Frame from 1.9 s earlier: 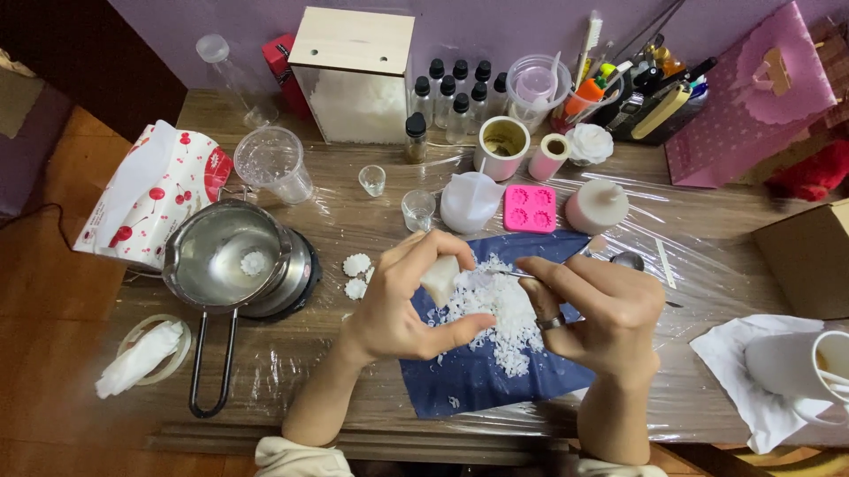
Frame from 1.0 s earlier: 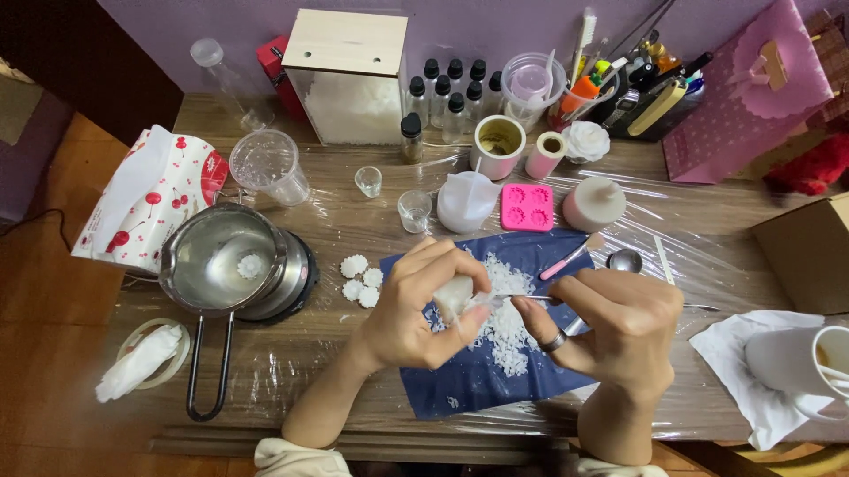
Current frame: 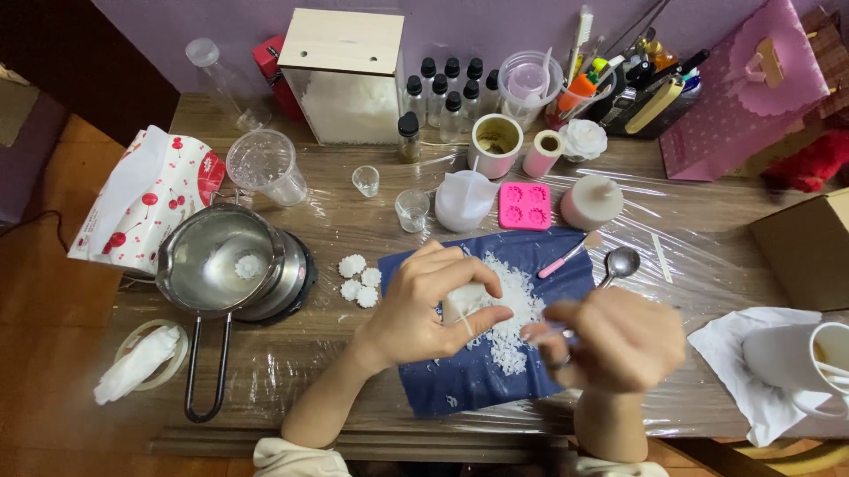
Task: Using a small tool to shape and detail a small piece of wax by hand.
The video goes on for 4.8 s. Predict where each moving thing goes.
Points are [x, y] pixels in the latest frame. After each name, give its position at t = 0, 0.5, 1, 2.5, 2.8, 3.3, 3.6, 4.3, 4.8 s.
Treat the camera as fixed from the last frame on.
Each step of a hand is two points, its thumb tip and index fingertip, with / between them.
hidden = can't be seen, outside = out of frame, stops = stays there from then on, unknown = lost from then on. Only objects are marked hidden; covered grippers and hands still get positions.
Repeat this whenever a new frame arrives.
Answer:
small white wax candle with wick: [464, 301] [452, 304] [457, 290] [484, 285] [489, 275] [454, 258] [454, 265] [462, 263] [474, 278]
thin metal sculpting spatula: [562, 333] [496, 362] [491, 362] [524, 312] [530, 318] [539, 293] [517, 312] [485, 290] [496, 298]
left hand: [509, 308]/[500, 296] [473, 326]/[493, 271] [474, 308]/[504, 276] [490, 304]/[512, 235] [491, 291]/[509, 231] [482, 281]/[471, 248] [473, 274]/[498, 243] [498, 296]/[482, 225] [505, 302]/[499, 245]
right hand: [532, 326]/[539, 322] [496, 316]/[451, 310] [493, 315]/[466, 301] [508, 302]/[508, 290] [515, 297]/[513, 286] [517, 288]/[521, 275] [506, 322]/[522, 319] [503, 294]/[480, 290] [537, 309]/[505, 309]

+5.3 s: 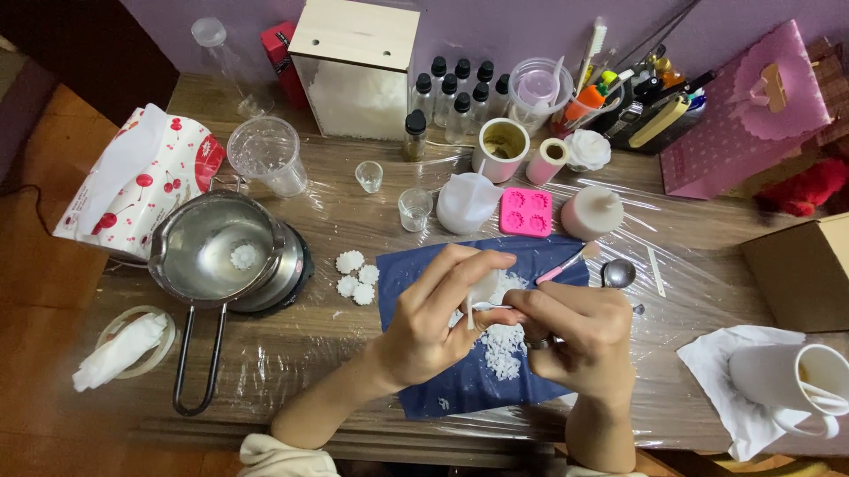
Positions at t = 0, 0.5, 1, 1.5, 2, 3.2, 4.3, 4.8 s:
small white wax candle with wick: [483, 286] [488, 294] [479, 292] [472, 284] [475, 283] [470, 299] [438, 273] [474, 276]
thin metal sculpting spatula: [501, 307] [501, 308] [492, 301] [486, 300] [489, 302] [493, 304] [517, 287] [509, 303]
left hand: [516, 311]/[507, 262] [512, 314]/[509, 273] [509, 311]/[503, 271] [509, 308]/[496, 257] [508, 310]/[498, 259] [510, 313]/[491, 290] [488, 281]/[487, 261] [494, 318]/[504, 232]
right hand: [549, 328]/[508, 312] [553, 323]/[510, 313] [538, 317]/[507, 316] [538, 327]/[505, 320] [539, 318]/[507, 311] [548, 313]/[514, 312] [538, 291]/[526, 290] [521, 305]/[506, 304]

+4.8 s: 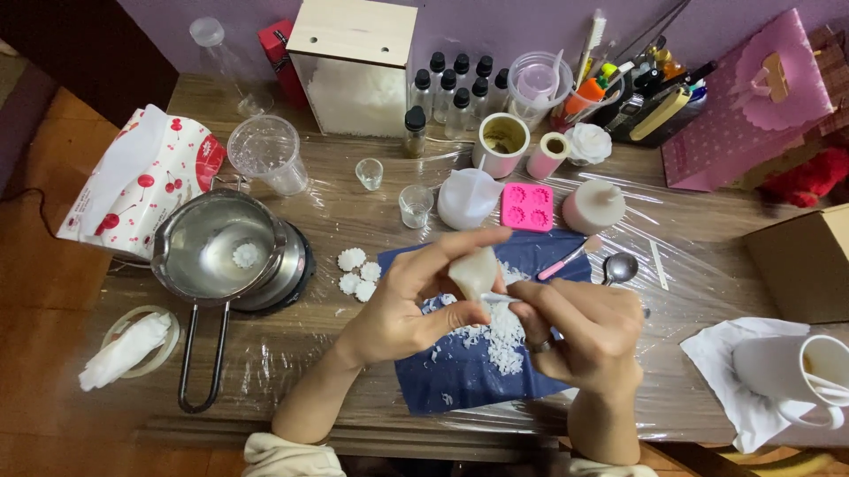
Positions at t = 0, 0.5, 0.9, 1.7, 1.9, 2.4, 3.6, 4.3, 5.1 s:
small white wax candle with wick: [474, 273] [465, 293] [468, 307] [453, 327] [452, 325] [443, 311] [458, 304] [448, 311] [449, 276]
thin metal sculpting spatula: [509, 299] [491, 316] [491, 321] [480, 324] [475, 321] [477, 303] [488, 317] [488, 306] [507, 289]
left hand: [495, 315]/[504, 229] [506, 335]/[491, 278] [509, 345]/[497, 290] [507, 334]/[495, 319] [508, 330]/[495, 320] [503, 305]/[497, 301] [510, 335]/[492, 295] [509, 310]/[489, 304] [516, 325]/[481, 269]
right hand: [521, 302]/[507, 301] [511, 311]/[499, 321] [519, 319]/[497, 319] [524, 325]/[500, 320] [517, 319]/[497, 313] [498, 299]/[492, 303] [520, 313]/[503, 318] [504, 309]/[494, 310] [521, 287]/[513, 304]

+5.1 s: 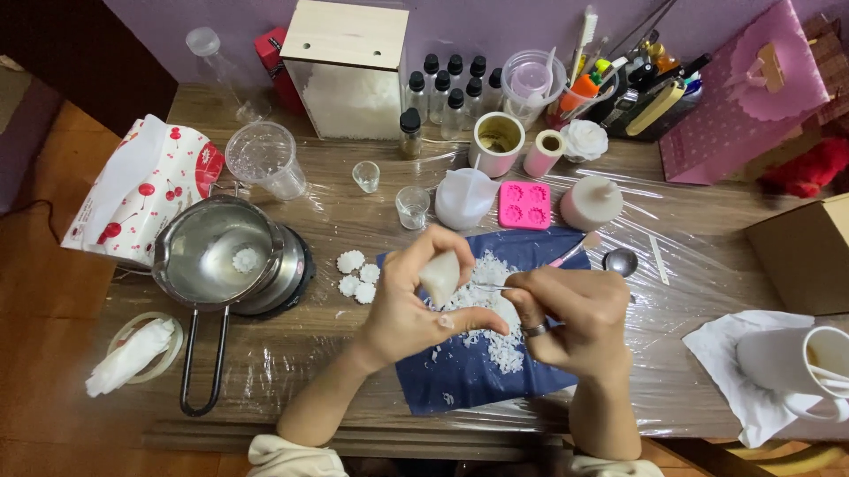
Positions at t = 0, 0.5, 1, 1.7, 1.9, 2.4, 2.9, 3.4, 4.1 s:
small white wax candle with wick: [440, 276] [449, 272] [436, 263] [438, 263] [441, 268] [450, 270] [460, 286] [458, 304] [452, 312]
thin metal sculpting spatula: [499, 288] [479, 310] [505, 294] [512, 304] [523, 298] [522, 289] [515, 300] [486, 330] [485, 317]
left hand: [508, 323]/[472, 269] [483, 267]/[471, 258] [486, 296]/[466, 252] [478, 275]/[465, 261] [480, 280]/[473, 265] [492, 287]/[488, 265] [498, 317]/[496, 282] [506, 356]/[484, 298] [514, 328]/[484, 316]
right hand: [512, 286]/[505, 302] [496, 307]/[511, 327] [528, 296]/[537, 318] [535, 304]/[554, 332] [539, 299]/[544, 312] [534, 291]/[542, 294] [533, 304]/[539, 317] [530, 345]/[531, 358] [532, 321]/[515, 332]

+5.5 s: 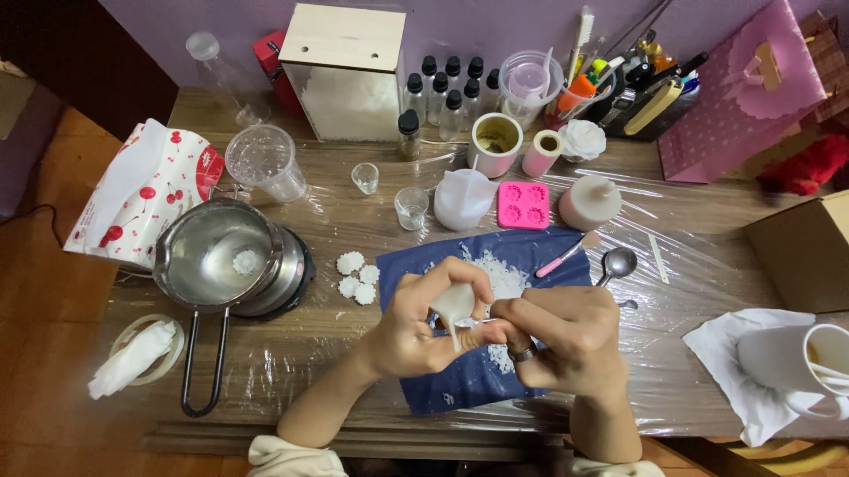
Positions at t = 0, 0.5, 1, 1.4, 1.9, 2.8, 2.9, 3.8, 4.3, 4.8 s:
small white wax candle with wick: [452, 303] [445, 305] [411, 288] [457, 289] [484, 282] [473, 297] [475, 297] [459, 263] [448, 263] [454, 281]
thin metal sculpting spatula: [487, 319] [488, 302] [514, 295] [534, 298] [536, 275] [528, 318] [517, 318] [501, 291] [488, 295] [480, 304]
left hand: [503, 340]/[483, 303] [504, 299]/[500, 298] [469, 280]/[466, 281] [478, 325]/[478, 269] [488, 296]/[492, 243] [477, 300]/[486, 277] [473, 296]/[485, 277] [446, 278]/[486, 225] [492, 312]/[472, 228] [492, 314]/[483, 268]
right hand: [528, 326]/[501, 321] [505, 292]/[497, 306] [530, 294]/[524, 297] [547, 302]/[538, 290] [532, 294]/[526, 268] [485, 314]/[496, 293] [484, 312]/[494, 291] [497, 291]/[493, 294] [490, 297]/[475, 301] [496, 303]/[467, 300]

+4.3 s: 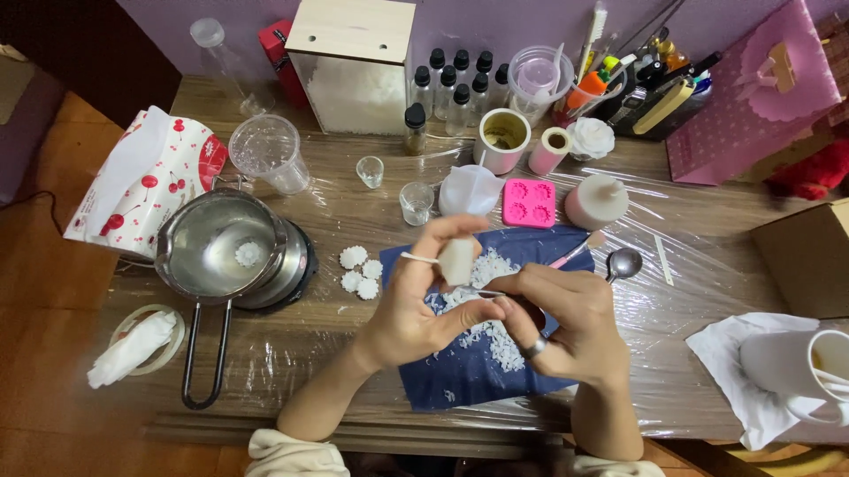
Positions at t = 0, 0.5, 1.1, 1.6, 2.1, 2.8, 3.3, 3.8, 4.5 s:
small white wax candle with wick: [456, 261] [462, 280] [459, 288] [446, 300] [440, 295] [437, 277] [441, 283] [461, 271] [454, 293]
thin metal sculpting spatula: [496, 294] [487, 303] [488, 303] [481, 295] [463, 288] [520, 261] [565, 329] [493, 303] [488, 307]
left hand: [500, 312]/[482, 226] [500, 314]/[492, 267] [511, 308]/[499, 269] [504, 296]/[484, 290] [493, 282]/[482, 286] [494, 295]/[487, 264] [490, 275]/[485, 279] [506, 328]/[484, 264] [515, 324]/[505, 282]
right hand: [499, 296]/[482, 300] [504, 303]/[474, 298] [506, 293]/[479, 296] [509, 282]/[477, 287] [498, 274]/[478, 275] [541, 250]/[525, 249] [562, 234]/[547, 232] [507, 305]/[500, 308] [495, 304]/[484, 312]

